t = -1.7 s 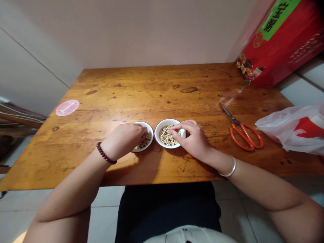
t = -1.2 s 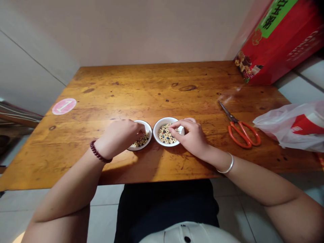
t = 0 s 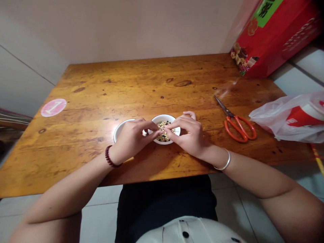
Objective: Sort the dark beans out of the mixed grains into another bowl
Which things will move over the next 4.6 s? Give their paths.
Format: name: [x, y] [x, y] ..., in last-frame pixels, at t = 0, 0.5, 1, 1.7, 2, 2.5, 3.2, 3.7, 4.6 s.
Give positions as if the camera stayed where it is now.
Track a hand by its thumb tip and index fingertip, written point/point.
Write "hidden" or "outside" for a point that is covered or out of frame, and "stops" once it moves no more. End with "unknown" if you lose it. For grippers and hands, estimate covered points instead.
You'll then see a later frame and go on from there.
right hand: [165, 127]/[167, 132] [166, 129]/[167, 133] [165, 131]/[165, 136] [162, 129]/[162, 130] [162, 129]/[161, 129] [162, 130]/[159, 128] [162, 130]/[159, 128] [162, 131]/[161, 131] [164, 129]/[164, 130]

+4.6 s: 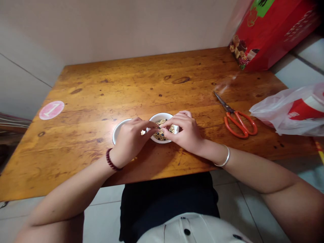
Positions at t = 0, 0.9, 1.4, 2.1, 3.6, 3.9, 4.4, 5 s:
left hand: [158, 130]/[157, 128] [160, 128]/[159, 130] [156, 122]/[157, 131] [159, 128]/[156, 130] [158, 123]/[157, 121] [158, 126]/[160, 120] [156, 124]/[158, 119] [158, 127]/[160, 118]
right hand: [163, 128]/[162, 130] [163, 131]/[163, 134] [163, 131]/[165, 135] [164, 132]/[166, 136] [161, 128]/[158, 126] [162, 126]/[159, 125] [160, 128]/[158, 125] [162, 125]/[159, 119]

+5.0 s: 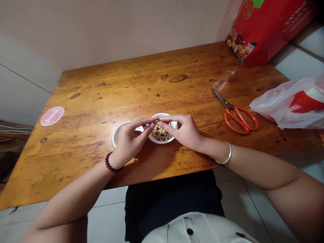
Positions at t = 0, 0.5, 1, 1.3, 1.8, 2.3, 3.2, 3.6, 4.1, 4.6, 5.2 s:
left hand: [155, 128]/[158, 119] [156, 129]/[157, 125] [157, 130]/[158, 127] [157, 131]/[158, 128] [156, 130]/[158, 127] [156, 130]/[157, 125] [153, 126]/[156, 123] [155, 129]/[158, 127] [154, 129]/[157, 127] [154, 131]/[158, 128] [153, 129]/[155, 126]
right hand: [159, 126]/[156, 120] [161, 126]/[162, 128] [163, 126]/[163, 129] [164, 126]/[162, 129] [162, 129]/[160, 131] [159, 130]/[161, 127] [157, 130]/[160, 124] [158, 130]/[160, 125] [159, 132]/[164, 123] [158, 132]/[161, 124] [159, 130]/[156, 127]

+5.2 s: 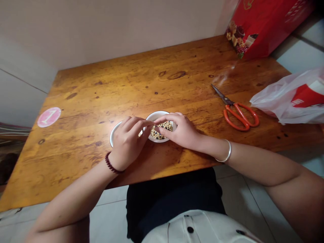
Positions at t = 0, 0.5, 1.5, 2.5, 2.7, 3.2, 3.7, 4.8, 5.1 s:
left hand: [150, 128]/[153, 125] [153, 128]/[149, 127] [153, 129]/[153, 126] [151, 127]/[153, 124] [152, 129]/[153, 126] [125, 138]/[129, 135] [128, 135]/[127, 140] [155, 127]/[153, 126] [157, 132]/[151, 129]
right hand: [157, 129]/[154, 126] [158, 126]/[158, 128] [158, 129]/[157, 132] [157, 131]/[153, 122] [157, 128]/[154, 126] [158, 126]/[160, 128] [158, 124]/[159, 126] [160, 127]/[160, 129] [159, 130]/[161, 135]

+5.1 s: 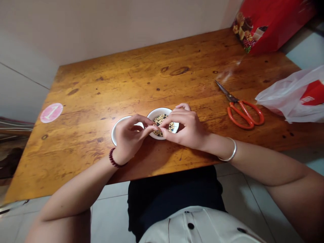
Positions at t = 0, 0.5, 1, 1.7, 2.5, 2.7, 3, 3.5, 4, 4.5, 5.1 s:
small pinch of beans: [158, 127] [159, 130] [160, 131] [156, 123] [155, 122] [155, 125] [158, 117] [159, 122] [159, 126] [156, 123] [154, 121]
left hand: [158, 129]/[152, 126] [157, 129]/[152, 128] [159, 131]/[155, 129] [152, 124]/[153, 124] [154, 124]/[149, 118] [155, 127]/[151, 126] [154, 122]/[154, 118] [158, 126]/[150, 114] [159, 128]/[153, 118] [157, 123]/[150, 113] [153, 123]/[148, 113]
right hand: [161, 127]/[163, 132] [161, 132]/[162, 133] [161, 131]/[162, 133] [157, 125]/[155, 123] [159, 123]/[157, 123] [158, 122]/[156, 122] [161, 118]/[159, 119] [162, 124]/[163, 127] [161, 128]/[162, 130] [158, 125]/[156, 124] [161, 127]/[155, 121]

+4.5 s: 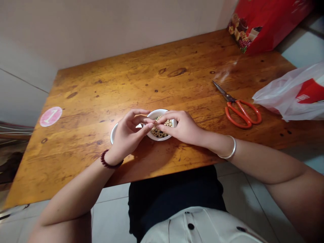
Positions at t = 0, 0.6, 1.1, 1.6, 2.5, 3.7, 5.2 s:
left hand: [155, 125]/[148, 114] [151, 124]/[147, 115] [153, 126]/[147, 121] unknown
right hand: [157, 126]/[155, 125] [160, 128]/[154, 122] [156, 130]/[154, 128] [160, 119]/[159, 119] [158, 121]/[156, 121] [158, 126]/[159, 128] [157, 128]/[158, 129]

